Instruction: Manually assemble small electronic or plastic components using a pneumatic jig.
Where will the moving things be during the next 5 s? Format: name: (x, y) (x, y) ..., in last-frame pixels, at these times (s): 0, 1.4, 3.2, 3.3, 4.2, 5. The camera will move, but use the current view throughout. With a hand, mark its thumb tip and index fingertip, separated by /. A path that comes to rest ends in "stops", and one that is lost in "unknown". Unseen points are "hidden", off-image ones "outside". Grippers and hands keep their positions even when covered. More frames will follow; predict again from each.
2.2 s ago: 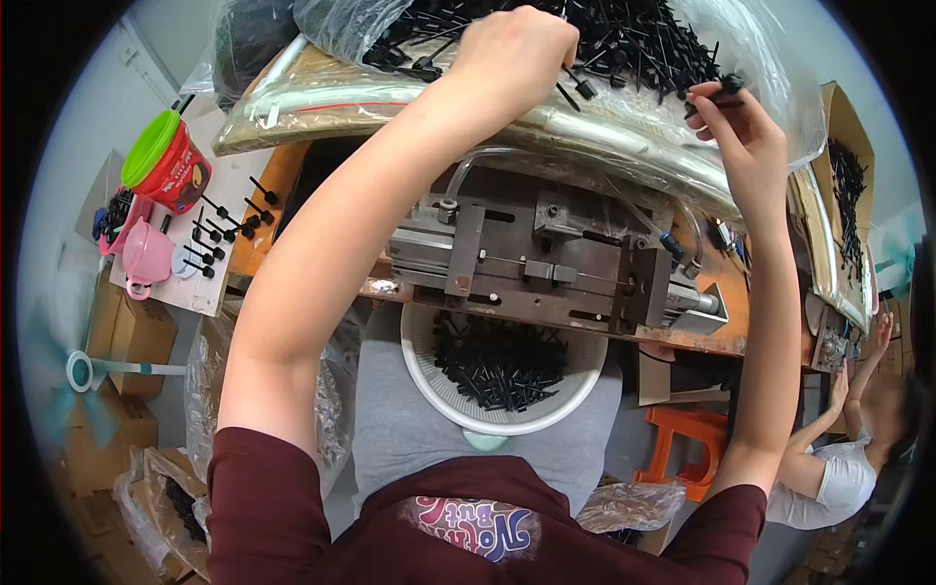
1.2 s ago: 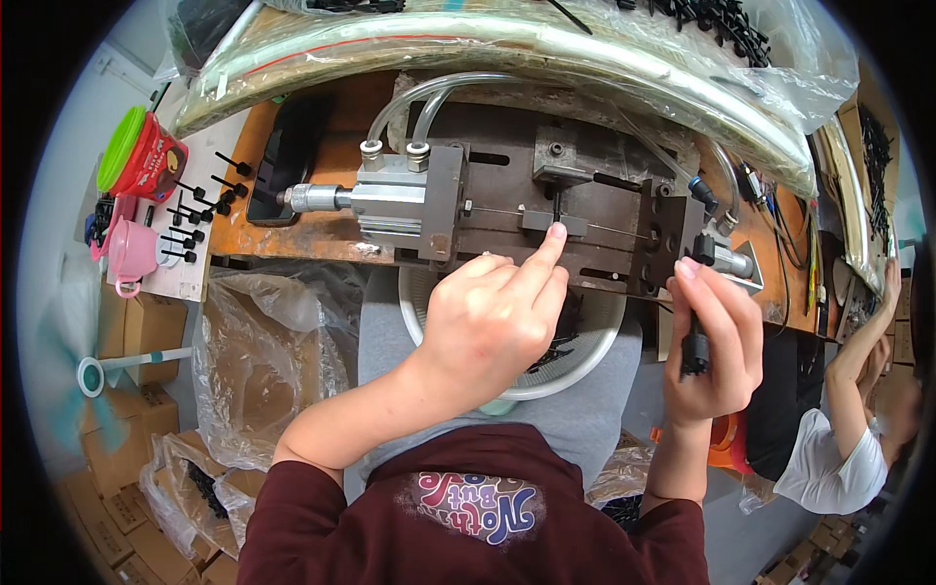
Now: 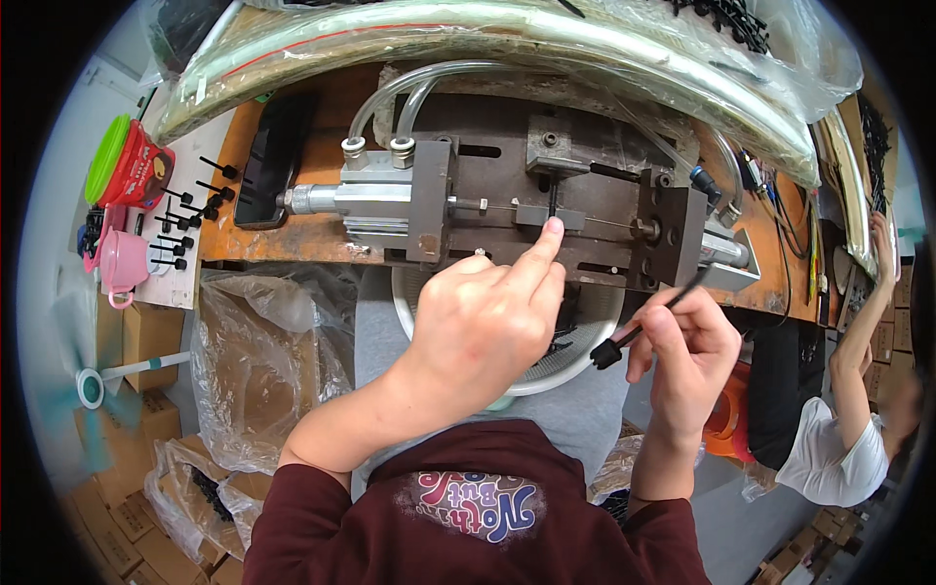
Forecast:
small bunch of black plastic stems: (643, 326) (550, 211) hidden hidden hidden hidden
black plastic stem with round head: hidden (723, 72) (553, 204) (551, 203) hidden hidden
small bunch of black plastic stems: hidden hidden (615, 2) (605, 5) (710, 66) (507, 267)
left hand: (541, 305)/(542, 276) (564, 319)/(566, 279) (535, 316)/(539, 293) (535, 313)/(540, 291) (571, 282)/(554, 142) (506, 339)/(506, 297)
right hand: (638, 310)/(642, 316) (728, 91)/(736, 83) (635, 13)/outside (631, 16)/outside (731, 87)/(716, 49) (545, 302)/(545, 261)

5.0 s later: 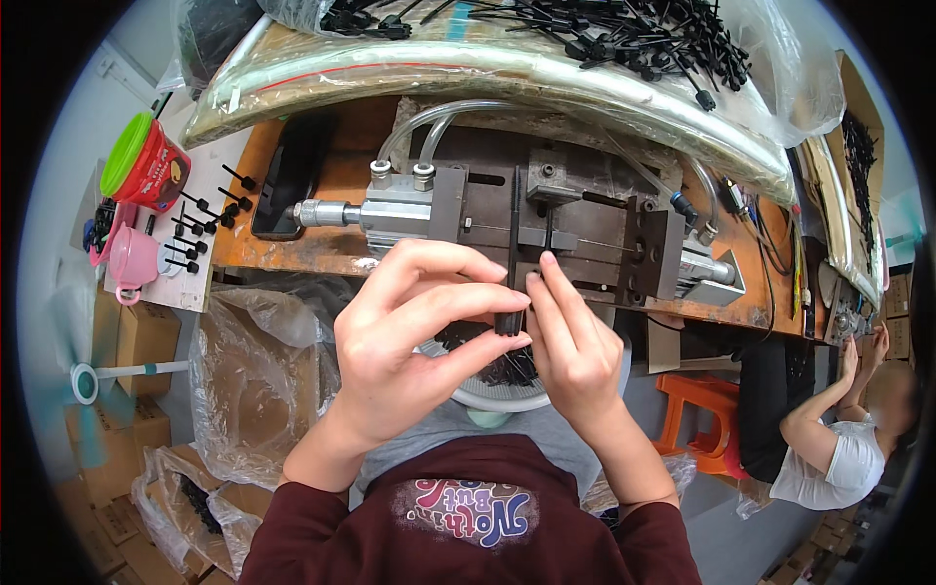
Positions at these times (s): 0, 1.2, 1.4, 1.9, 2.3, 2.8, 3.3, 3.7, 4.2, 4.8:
small bunch of black plastic stems: hidden (606, 23) outside (679, 239) (698, 291) (611, 328) (640, 334) (636, 304) (589, 291) (587, 265)
black plastic stem with round head: hidden hidden hidden (568, 307) (547, 236) (547, 244) hidden hidden hidden hidden
left hand: (509, 342)/(511, 302) (536, 314)/(542, 291) (548, 319)/(551, 287) (543, 363)/(562, 319) (536, 323)/(542, 296) (569, 354)/(575, 314) (532, 321)/(540, 297) (533, 315)/(541, 292) (534, 315)/(541, 291) (519, 350)/(527, 327)
right hand: (542, 316)/(542, 278) (623, 32)/(603, 4) (660, 4)/(659, 5) (628, 243)/(629, 221) (651, 269)/(666, 238) (607, 325)/(609, 292) (604, 313)/(631, 263) (578, 345)/(616, 308) (566, 348)/(581, 324) (567, 317)/(581, 296)

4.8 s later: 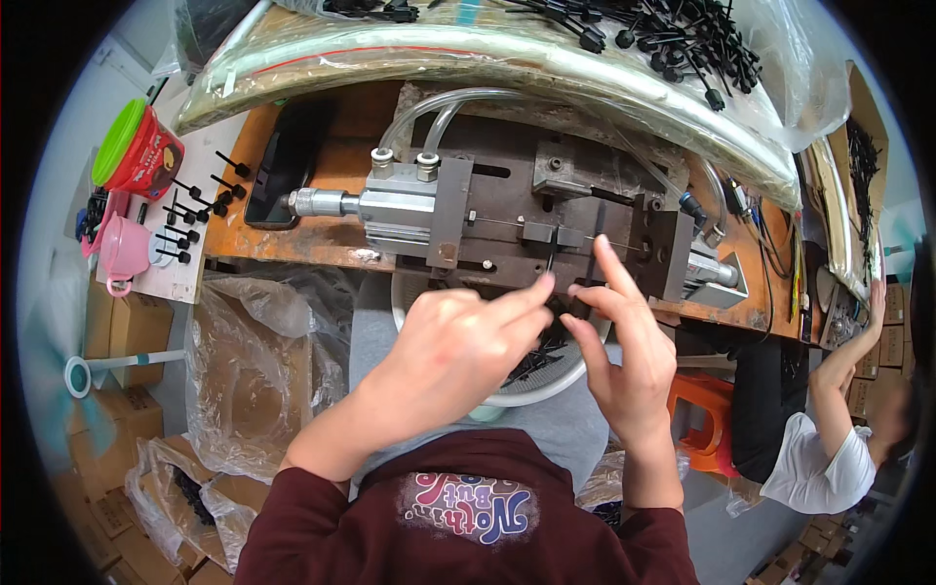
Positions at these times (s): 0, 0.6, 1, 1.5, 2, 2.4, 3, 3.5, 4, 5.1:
small bunch of black plastic stems: (592, 263) (553, 243) hidden hidden hidden hidden hidden hidden hidden hidden
bunch of black plastic stems: hidden hidden (677, 58) (638, 48) (697, 4) outside outside (668, 247) (703, 337) (664, 373)
black plastic stem with round head: hidden hidden hidden hidden hidden hidden hidden (571, 256) (554, 226) hidden
left hand: (519, 348)/(528, 325) (509, 422)/(523, 373) (503, 433)/(516, 395) (504, 439)/(513, 405) (509, 438)/(513, 399) (520, 440)/(533, 397) (528, 375)/(552, 320) (532, 315)/(550, 258) (539, 317)/(543, 292) (540, 317)/(546, 290)
right hand: (569, 316)/(586, 295) (554, 300)/(566, 266) (720, 79)/(688, 35) (659, 63)/(648, 35) (669, 16)/outside outside outside (689, 224)/(679, 214) (670, 310)/(702, 309) (623, 322)/(656, 317)

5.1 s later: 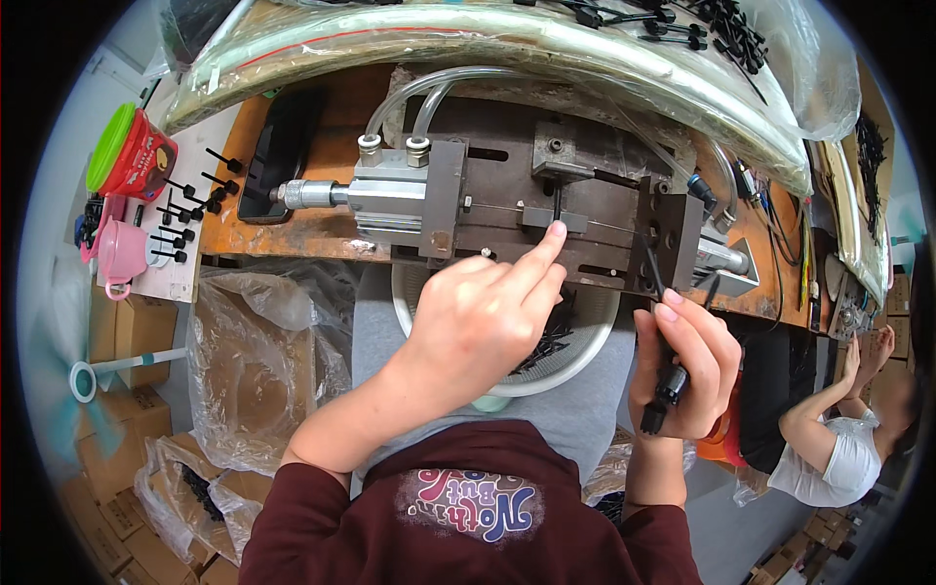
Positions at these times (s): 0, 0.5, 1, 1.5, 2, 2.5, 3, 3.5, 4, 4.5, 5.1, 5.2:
bunch of black plastic stems: (673, 366) (617, 388) (668, 369) (630, 355) (673, 361) (634, 361) (681, 375) (625, 321) (573, 271) (551, 330) (425, 378) (381, 381)
black plastic stem with round head: (557, 206) (554, 231) hidden hidden hidden hidden hidden hidden hidden hidden hidden hidden
black plastic stem with round head: hidden hidden (557, 215) (553, 240) hidden hidden hidden hidden hidden hidden hidden hidden
black plastic stem with round head: hidden hidden hidden hidden (557, 214) (553, 239) hidden hidden hidden hidden hidden hidden
left hand: (542, 306)/(548, 278) (594, 379)/(615, 313) (539, 312)/(548, 284) (584, 380)/(603, 328) (537, 313)/(550, 281) (581, 376)/(594, 324) (535, 313)/(545, 285) (535, 301)/(545, 275) (522, 363)/(534, 322) (524, 377)/(532, 352) (426, 401)/(422, 377) (382, 406)/(366, 388)
right hand: (630, 311)/(664, 307) (589, 365)/(603, 330) (643, 340)/(681, 343) (611, 351)/(629, 322) (646, 323)/(689, 324) (618, 351)/(641, 326) (633, 374)/(686, 311) (587, 357)/(625, 330) (544, 340)/(570, 314) (571, 321)/(561, 291) outside unknown

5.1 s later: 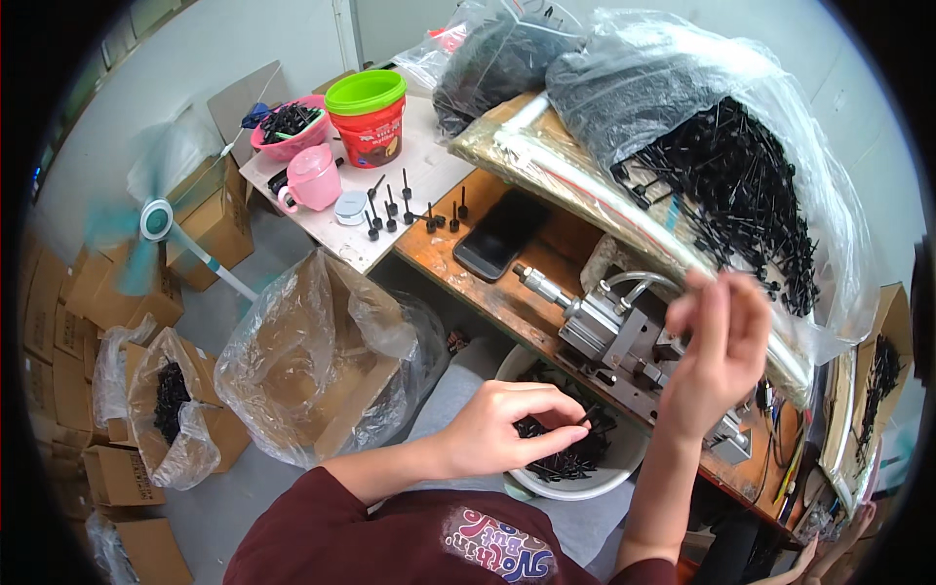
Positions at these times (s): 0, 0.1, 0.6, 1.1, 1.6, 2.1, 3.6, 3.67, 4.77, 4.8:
bunch of black plastic stems: (582, 423) (576, 409) (361, 241) (373, 222) hidden hidden hidden hidden hidden hidden
left hand: (573, 437)/(580, 422) (561, 425)/(569, 408) (369, 255)/(363, 247) (378, 231)/(370, 228) (410, 230)/(394, 208) (430, 314)/(405, 265) (631, 366)/(647, 355) (656, 352)/(668, 343) (658, 402)/(677, 379) (647, 414)/(664, 392)
right hand: (724, 289)/(731, 269) (766, 146)/(771, 126) (584, 232)/(584, 219) (535, 393)/(531, 380) (533, 415)/(539, 381) (489, 445)/(486, 425) (768, 297)/(768, 272) (769, 292)/(765, 264) (783, 271)/(774, 275) (780, 271)/(771, 275)

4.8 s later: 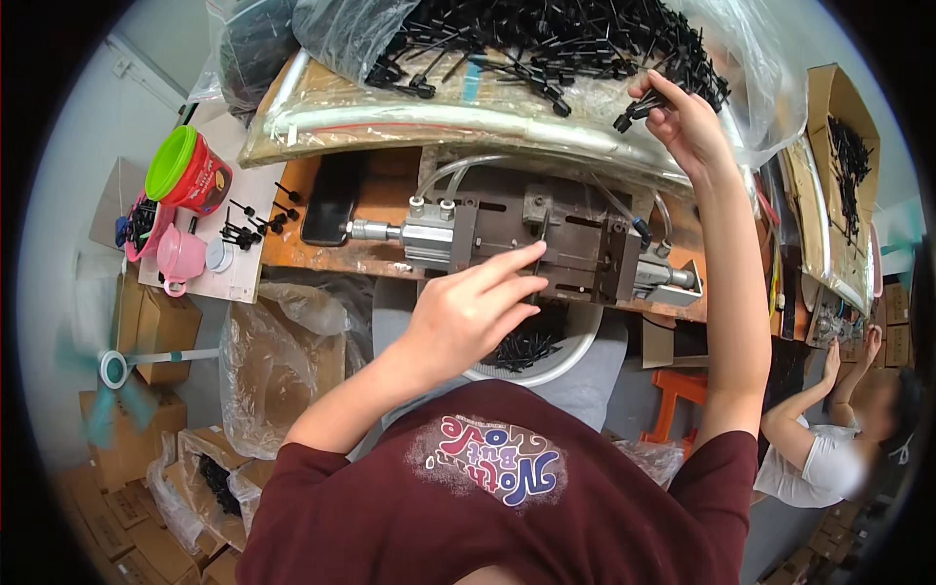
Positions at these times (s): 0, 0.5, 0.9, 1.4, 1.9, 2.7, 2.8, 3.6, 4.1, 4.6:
black plastic stem with round head: (639, 110) (631, 111) (654, 118) (551, 241) (537, 250) hidden hidden hidden hidden hidden
pair of black plastic stems: hidden hidden hidden (643, 100) (635, 111) (583, 227) (612, 220) (559, 270) (536, 243) hidden
small bunch of black plastic stems: hidden hidden hidden hidden hidden hidden hidden (570, 104) (561, 91) (646, 90)
left hand: (527, 305)/(533, 277) (526, 309)/(532, 290) (524, 312)/(533, 289) (538, 290)/(551, 257) (524, 316)/(529, 298) (547, 307)/(553, 275) (532, 320)/(538, 291) (545, 317)/(551, 291) (528, 313)/(531, 295) (536, 311)/(540, 283)
right hand: (645, 76)/(637, 84) (625, 88)/(627, 90) (665, 101)/(656, 96) (602, 151)/(608, 131) (631, 111)/(645, 104) (582, 240)/(562, 240) (602, 240)/(580, 235) (560, 233)/(563, 248) (591, 92)/(563, 64) (636, 106)/(641, 91)

